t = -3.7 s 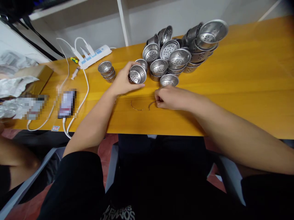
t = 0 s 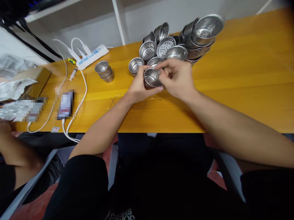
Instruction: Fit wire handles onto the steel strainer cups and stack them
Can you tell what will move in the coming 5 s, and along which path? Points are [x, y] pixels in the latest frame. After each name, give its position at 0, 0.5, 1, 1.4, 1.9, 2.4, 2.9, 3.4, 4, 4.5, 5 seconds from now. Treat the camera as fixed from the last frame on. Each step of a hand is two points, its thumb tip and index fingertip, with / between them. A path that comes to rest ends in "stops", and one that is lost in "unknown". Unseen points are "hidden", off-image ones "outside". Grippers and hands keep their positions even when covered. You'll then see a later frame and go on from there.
perforated steel strainer cup: [153, 78] [148, 77] [150, 78] [150, 77] [149, 74] [148, 74] [148, 70] [176, 36] [168, 47] [166, 44] [154, 61]
thin curved wire handle: [157, 71] [154, 76] [154, 79] [154, 77] hidden hidden hidden hidden hidden hidden hidden
left hand: [161, 93]/[152, 68] [154, 86]/[153, 70] [157, 90]/[152, 70] [158, 86]/[152, 63] [156, 85]/[150, 60] [155, 83]/[148, 61] [152, 84]/[145, 58] [148, 74]/[144, 54] [148, 73]/[141, 55] [150, 74]/[145, 65] [150, 78]/[145, 66]
right hand: [150, 73]/[151, 72] [152, 79]/[153, 78] [153, 84]/[159, 78] [153, 77]/[155, 73] [152, 80]/[152, 76] [151, 84]/[152, 78] [151, 79]/[153, 73] [180, 46]/[181, 43] [171, 53]/[173, 51] [172, 50]/[170, 51] [152, 74]/[152, 63]

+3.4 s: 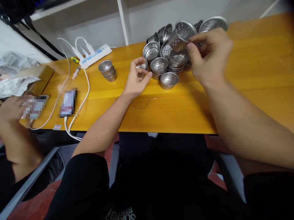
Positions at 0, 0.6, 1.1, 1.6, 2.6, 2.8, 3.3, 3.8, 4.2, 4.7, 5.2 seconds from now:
perforated steel strainer cup: [181, 36] [172, 47] [171, 44] [158, 60] stops
perforated steel strainer cup: [169, 81] [169, 81] [169, 81] [169, 81] [169, 81] [169, 81] [163, 81] [151, 74] [149, 72] [150, 73] [151, 74]
thin curved wire handle: [154, 98] [154, 98] [154, 98] [154, 98] [154, 98] [154, 98] [154, 98] [154, 98] [154, 98] [159, 102] [159, 105]
left hand: [151, 73]/[148, 54] [152, 73]/[144, 55] [153, 74]/[149, 65] [153, 78]/[148, 65] [115, 55]/[101, 52] [110, 58]/[96, 61] [135, 65]/[133, 57] [155, 91]/[151, 61] [153, 85]/[146, 57] [152, 87]/[148, 59] [150, 86]/[146, 58]
right hand: [185, 47]/[185, 43] [175, 53]/[178, 51] [176, 50]/[174, 51] [156, 74]/[155, 63] [155, 94]/[154, 84] [157, 90]/[159, 83] [162, 90]/[161, 91] [153, 85]/[151, 83] [159, 99]/[159, 99] [165, 102]/[164, 102] [165, 105]/[165, 105]

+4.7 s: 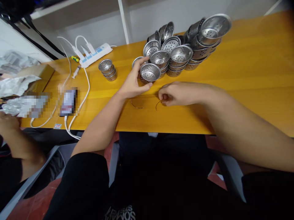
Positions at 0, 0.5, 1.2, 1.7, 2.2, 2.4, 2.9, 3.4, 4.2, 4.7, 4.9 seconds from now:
perforated steel strainer cup: [150, 73] [151, 74] [148, 70] [148, 70] [150, 71] [150, 72] [152, 73] [150, 73] [155, 77] [157, 77] [157, 79]
thin curved wire handle: [159, 102] [159, 105] [154, 88] [157, 81] [170, 69] [169, 67] [170, 67] [166, 72] [163, 72] stops
left hand: [152, 87]/[148, 58] [150, 85]/[147, 57] [147, 85]/[144, 56] [147, 85]/[146, 58] [150, 84]/[148, 60] [151, 84]/[148, 60] [149, 87]/[148, 62] [146, 87]/[148, 64] [159, 93]/[155, 66] [160, 96]/[157, 67] [159, 94]/[158, 70]
right hand: [165, 102]/[164, 102] [165, 105]/[165, 105] [156, 92]/[157, 92] [155, 82]/[152, 83] [161, 64]/[160, 63] [161, 64]/[162, 63] [162, 62]/[168, 63] [157, 66]/[156, 62] [154, 73]/[157, 74] [154, 72]/[157, 72] [155, 70]/[156, 72]

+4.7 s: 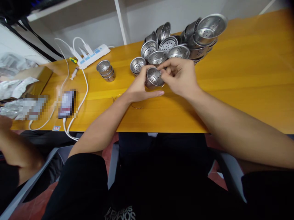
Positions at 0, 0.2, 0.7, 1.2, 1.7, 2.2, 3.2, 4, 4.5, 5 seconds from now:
perforated steel strainer cup: [155, 78] [154, 79] [151, 77] [151, 77] [149, 73] [149, 75] [179, 36] [180, 48] [178, 46] [180, 46]
thin curved wire handle: [160, 73] [159, 74] [154, 79] [154, 80] hidden hidden hidden hidden hidden hidden
left hand: [159, 96]/[155, 68] [157, 94]/[156, 70] [152, 92]/[154, 70] [154, 92]/[154, 70] [152, 84]/[149, 62] [149, 89]/[150, 63] [147, 80]/[143, 55] [149, 77]/[145, 61] [112, 60]/[98, 53] [115, 63]/[107, 68]
right hand: [152, 73]/[155, 72] [153, 70]/[154, 72] [154, 84]/[160, 78] [152, 84]/[158, 79] [153, 79]/[156, 73] [149, 89]/[147, 81] [179, 51]/[180, 43] [177, 60]/[181, 47] [175, 60]/[170, 51] [165, 64]/[165, 64]

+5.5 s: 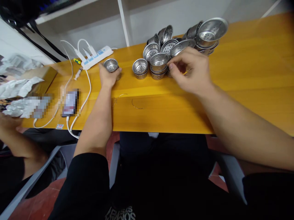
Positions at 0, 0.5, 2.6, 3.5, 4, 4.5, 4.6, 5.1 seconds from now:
stack of steel strainer cups: [111, 68] [113, 68] hidden [118, 69] [118, 69] [118, 69] [119, 69] [146, 78]
right hand: [165, 67]/[166, 69] [164, 68]/[165, 70] [165, 68]/[161, 72] [161, 70]/[159, 72] [161, 73]/[158, 72] [157, 74]/[158, 75] [158, 73]/[158, 75] [150, 91]/[148, 81]

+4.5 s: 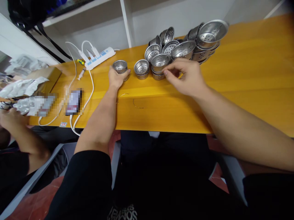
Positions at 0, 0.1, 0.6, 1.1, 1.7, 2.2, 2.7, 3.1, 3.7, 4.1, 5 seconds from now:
stack of steel strainer cups: [120, 70] [121, 70] [148, 78] [124, 72] [120, 74] stops
perforated steel strainer cup: hidden hidden [150, 76] [152, 83] [152, 86] [153, 86] [153, 86] [153, 86] [152, 88] [152, 88] [157, 81]
thin curved wire handle: [124, 94] [124, 94] hidden hidden [125, 97] [136, 92] [139, 91] [144, 91] [154, 78] [157, 80] [172, 65]
left hand: [132, 71]/[121, 69] [131, 70]/[119, 67] [159, 92]/[151, 71] [131, 79]/[123, 66] [130, 96]/[120, 97] [135, 86]/[134, 86] [133, 90]/[134, 89] [133, 90]/[134, 91] [154, 76]/[155, 73] [155, 78]/[158, 77] [162, 92]/[161, 70]
right hand: [159, 75]/[159, 75] [159, 74]/[160, 76] [151, 91]/[149, 81] [152, 91]/[155, 87] [155, 92]/[157, 89] [154, 93]/[158, 90] [155, 93]/[158, 89] [154, 94]/[158, 90] [152, 85]/[152, 84] [152, 82]/[154, 81] [164, 61]/[173, 62]

